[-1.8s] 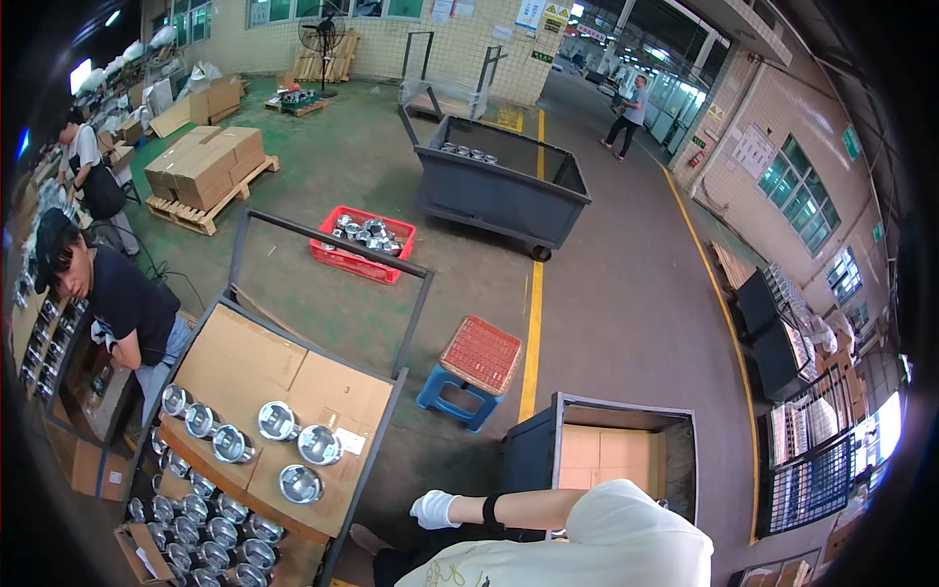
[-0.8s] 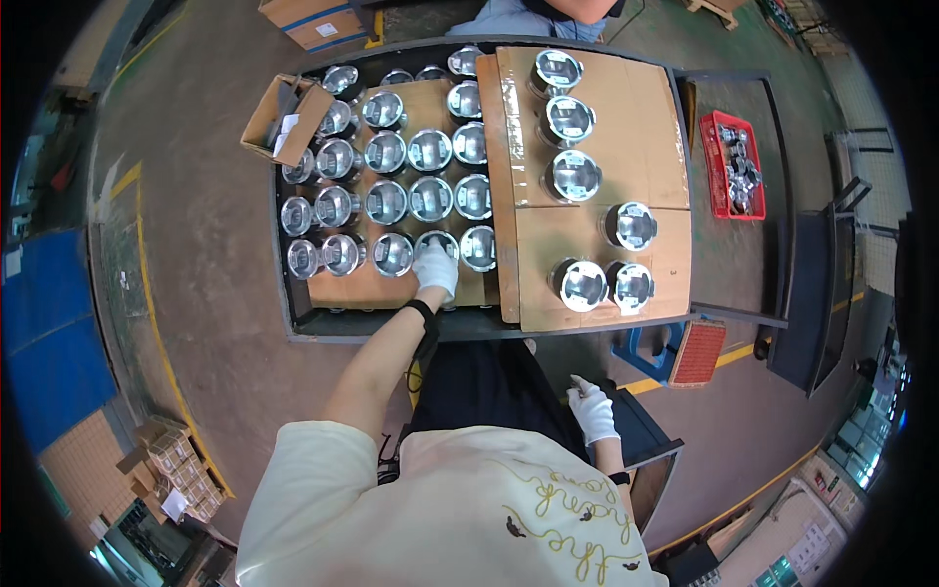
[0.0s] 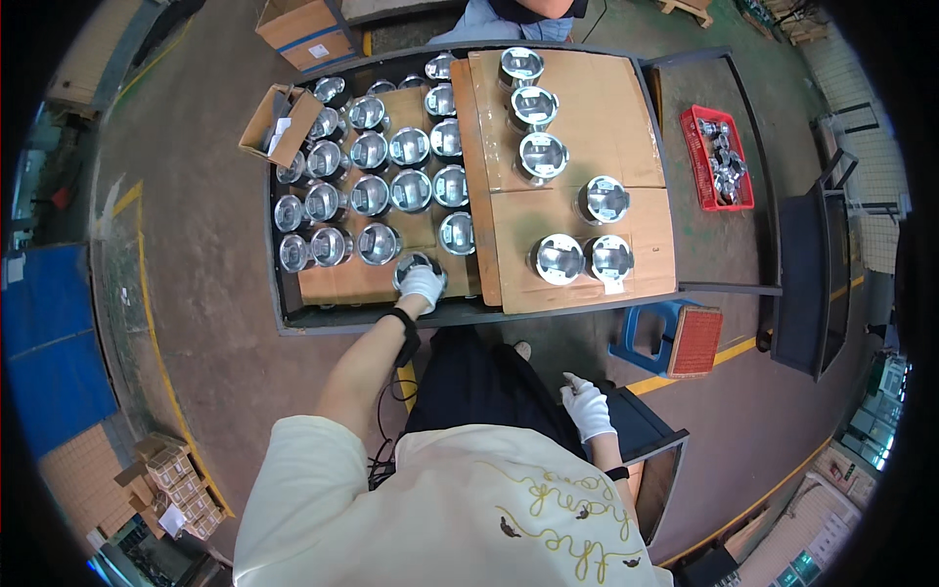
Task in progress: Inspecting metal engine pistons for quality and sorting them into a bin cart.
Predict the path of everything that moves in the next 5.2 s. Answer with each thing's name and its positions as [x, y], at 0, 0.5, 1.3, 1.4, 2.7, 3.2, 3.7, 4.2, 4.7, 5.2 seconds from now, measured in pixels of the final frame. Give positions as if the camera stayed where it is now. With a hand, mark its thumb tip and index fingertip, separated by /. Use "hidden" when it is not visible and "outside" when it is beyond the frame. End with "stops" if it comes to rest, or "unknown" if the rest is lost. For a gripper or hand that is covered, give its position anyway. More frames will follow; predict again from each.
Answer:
silver engine piston: [418, 273] [521, 342] [716, 455] [718, 453] [715, 486] [685, 431] [613, 188] [583, 156] [596, 150] [596, 150]
silver engine piston: [458, 233] [458, 233] [458, 233] [458, 233] [458, 233] [458, 233] [458, 233] [458, 233] [458, 233] [438, 258]
left hand: [440, 275]/[425, 278] [479, 286]/[512, 288] [701, 421]/[721, 397] [696, 421]/[715, 395] [693, 487]/[722, 455] [662, 479]/[675, 445] [634, 215]/[618, 196] [590, 179]/[588, 178] [449, 266]/[437, 266] [432, 258]/[422, 263]
right hand: [565, 388]/[568, 374] [595, 396]/[591, 372] [701, 453]/[678, 418] [701, 454]/[681, 417] [715, 471]/[721, 423] [714, 390]/[693, 356] [642, 308]/[627, 292] [652, 324]/[638, 316] [637, 276]/[623, 275] [629, 296]/[617, 297]

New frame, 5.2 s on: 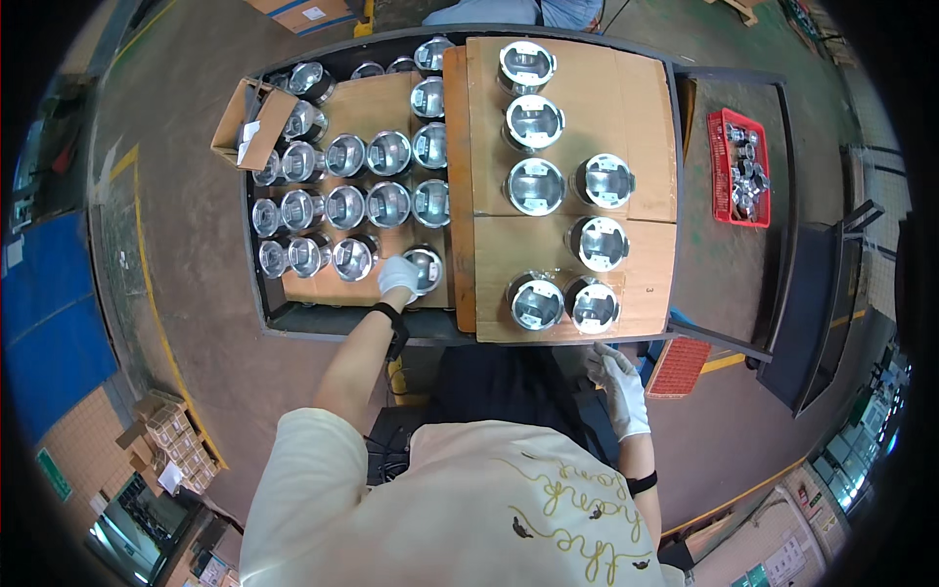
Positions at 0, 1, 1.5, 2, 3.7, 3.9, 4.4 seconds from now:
silver engine piston: [420, 270] [413, 310] [622, 379] [683, 436] [651, 431] [656, 431] [650, 461]
left hand: [415, 264]/[405, 266] [386, 294]/[392, 296] [634, 377]/[661, 383] [725, 392]/[720, 403] [691, 399]/[687, 401] [692, 408]/[690, 390] [685, 477]/[662, 472]
right hand: [606, 354]/[596, 346] [616, 395]/[610, 381] [648, 457]/[637, 428] [684, 506]/[650, 507] [655, 488]/[622, 490] [659, 491]/[621, 493] [627, 492]/[617, 469]

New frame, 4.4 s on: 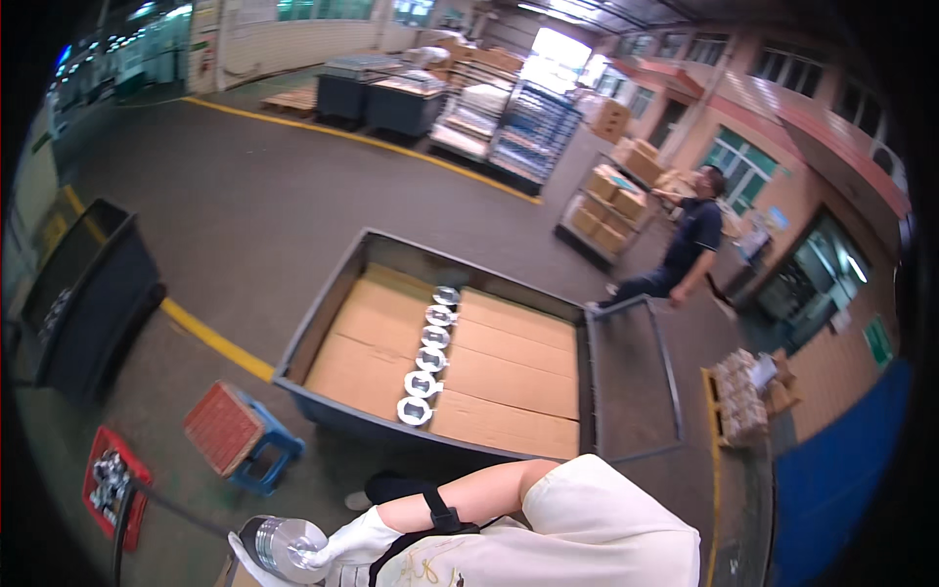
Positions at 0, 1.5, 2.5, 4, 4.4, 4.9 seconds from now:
silver engine piston: [285, 547] [418, 532] outside outside outside outside
left hand: [245, 542]/[268, 521] [342, 516]/[365, 496] outside [288, 577]/outside [320, 569]/outside outside
right hand: [318, 558]/[327, 580] [456, 519]/[440, 543] [279, 581]/[265, 586] [218, 557]/outside [235, 557]/[253, 583] outside

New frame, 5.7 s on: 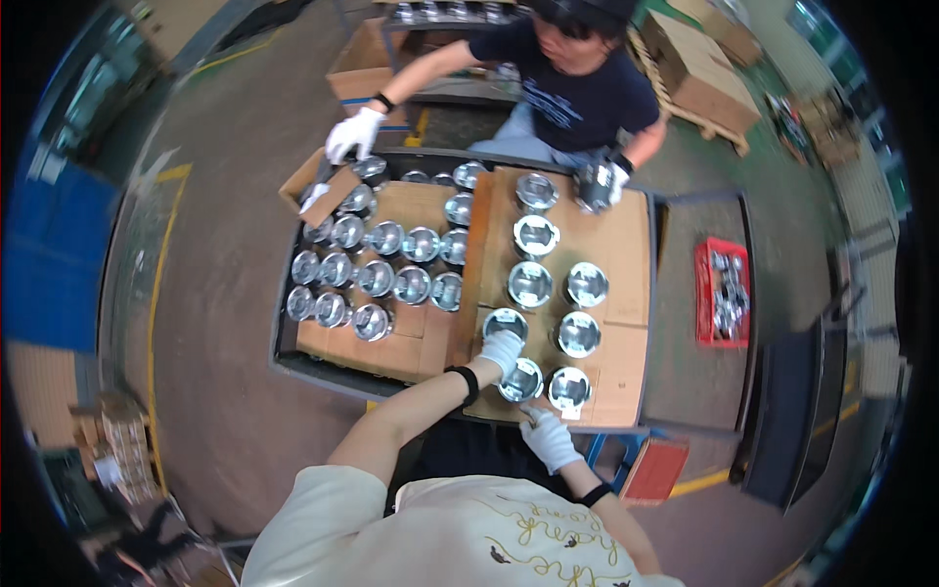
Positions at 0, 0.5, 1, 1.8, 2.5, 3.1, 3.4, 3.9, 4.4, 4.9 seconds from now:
silver engine piston: [505, 330] [505, 338] [505, 338] [502, 330] [562, 459] [531, 578] [510, 565] [499, 576] outside outside
silver engine piston: [519, 380] [519, 380] [519, 380] [495, 378] [505, 468] [494, 553] [474, 540] [466, 547] [450, 560] [408, 577]
silver engine piston: [530, 285] [530, 285] [530, 285] [530, 285] [530, 285] [512, 324] [508, 382] [502, 409] [577, 483] [540, 493]
silver engine piston: [568, 389] [568, 389] [568, 389] [568, 389] [568, 389] [568, 389] [568, 389] [568, 389] [590, 430] [558, 456]
left hand: [516, 348]/[514, 347] [444, 434]/[440, 429] [411, 491]/[404, 488] [370, 447]/[367, 446] [509, 325]/[514, 312] [505, 344]/[506, 323] [501, 386]/[502, 375] [506, 384]/[505, 380] [584, 497]/[594, 497] [565, 514]/[575, 509]
right hand: [523, 422]/[525, 409] [529, 390]/[522, 374] [517, 358]/[520, 350] [494, 366]/[501, 352] [529, 468]/[530, 457] [499, 563]/[507, 559] [475, 552]/[483, 551] [463, 560]/[472, 557] [436, 561]/[435, 559] [399, 568]/[399, 565]

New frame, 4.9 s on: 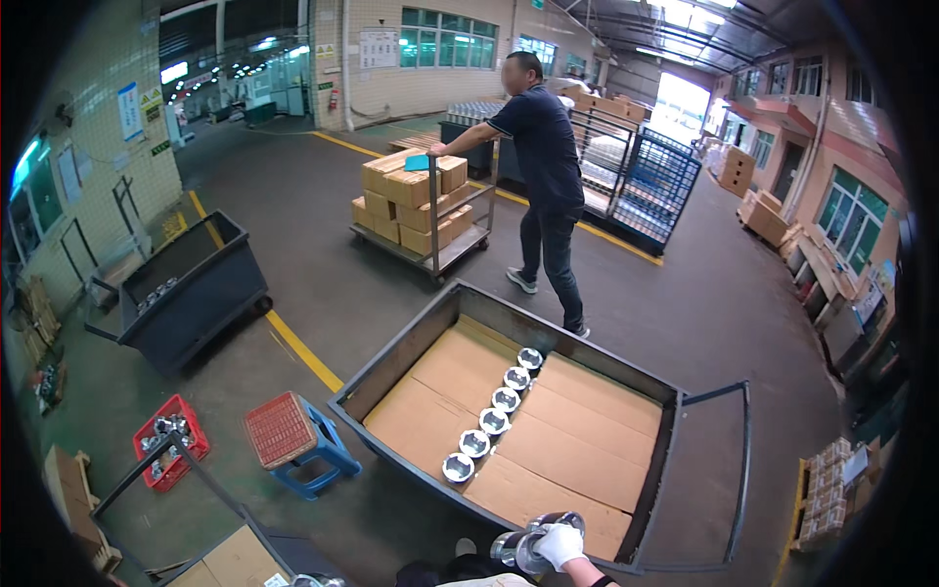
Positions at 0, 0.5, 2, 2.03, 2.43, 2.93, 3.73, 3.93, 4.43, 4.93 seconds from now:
silver engine piston: [556, 530] [568, 513] [549, 515] [549, 515] [550, 515] [544, 515] hidden hidden hidden hidden
silver engine piston: [519, 550] [528, 531] [512, 532] [512, 532] [514, 533] [509, 534] hidden hidden hidden hidden
silver engine piston: [323, 583] [358, 558] [373, 574] [373, 575] [372, 573] [372, 574] [373, 573] [374, 573] [373, 577] outside
silver engine piston: [301, 583] [315, 560] [325, 570] [325, 570] [327, 570] [325, 571] [327, 570] [327, 570] [328, 575] outside
left hand: [336, 517]/[329, 507] [341, 566]/[326, 561] [356, 573]/[350, 575] [357, 573]/[350, 575] [358, 570]/[352, 575] [357, 571]/[351, 576] [357, 570]/[351, 574] [359, 571]/[351, 574] [361, 573]/[357, 572] outside
right hand: [535, 542]/[537, 537] [551, 523]/[550, 521] [534, 526]/[541, 534] [535, 526]/[541, 534] [539, 525]/[544, 532] [535, 526]/[541, 533] [535, 522]/[541, 531] [539, 522]/[543, 530] [538, 517]/[544, 520] [510, 482]/[514, 480]

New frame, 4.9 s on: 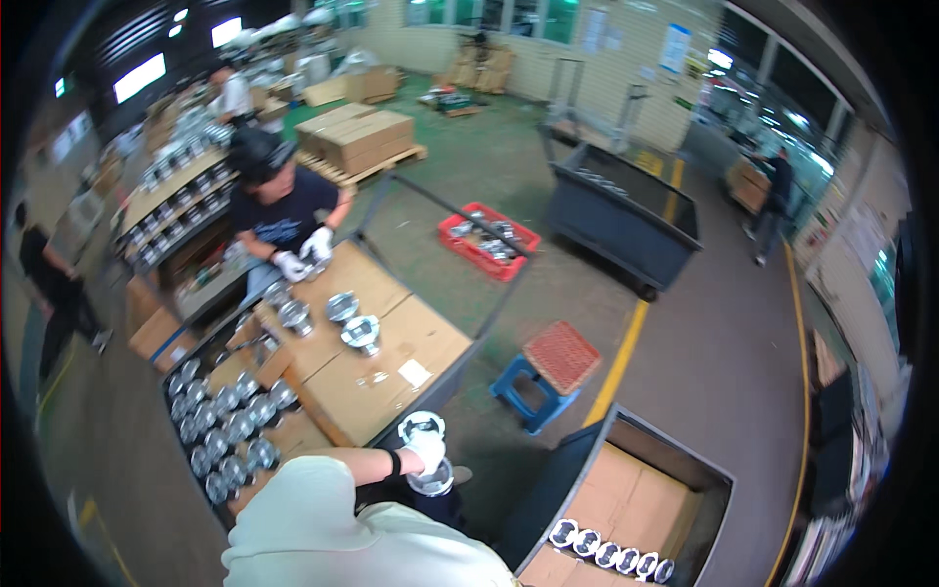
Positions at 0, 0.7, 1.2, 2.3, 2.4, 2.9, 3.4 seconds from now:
silver engine piston: hidden hidden hidden outside outside outside [603, 536]
silver engine piston: hidden hidden hidden outside outside [519, 581] [582, 519]
silver engine piston: [430, 474] [426, 480] [423, 479] [411, 471] [415, 464] [538, 470] [584, 476]
silver engine piston: [421, 431] [407, 435] [408, 434] [412, 425] [425, 423] [583, 436] [619, 475]
left hand: [431, 459]/[429, 454] [420, 462]/[418, 459] [419, 461]/[418, 458] [420, 454]/[417, 445] [424, 450]/[423, 438] [565, 458]/[563, 450] [609, 479]/[610, 479]
right hand: [553, 579]/[555, 582] [565, 567]/[569, 567] [551, 573]/[554, 571] outside outside outside [596, 526]/[593, 525]

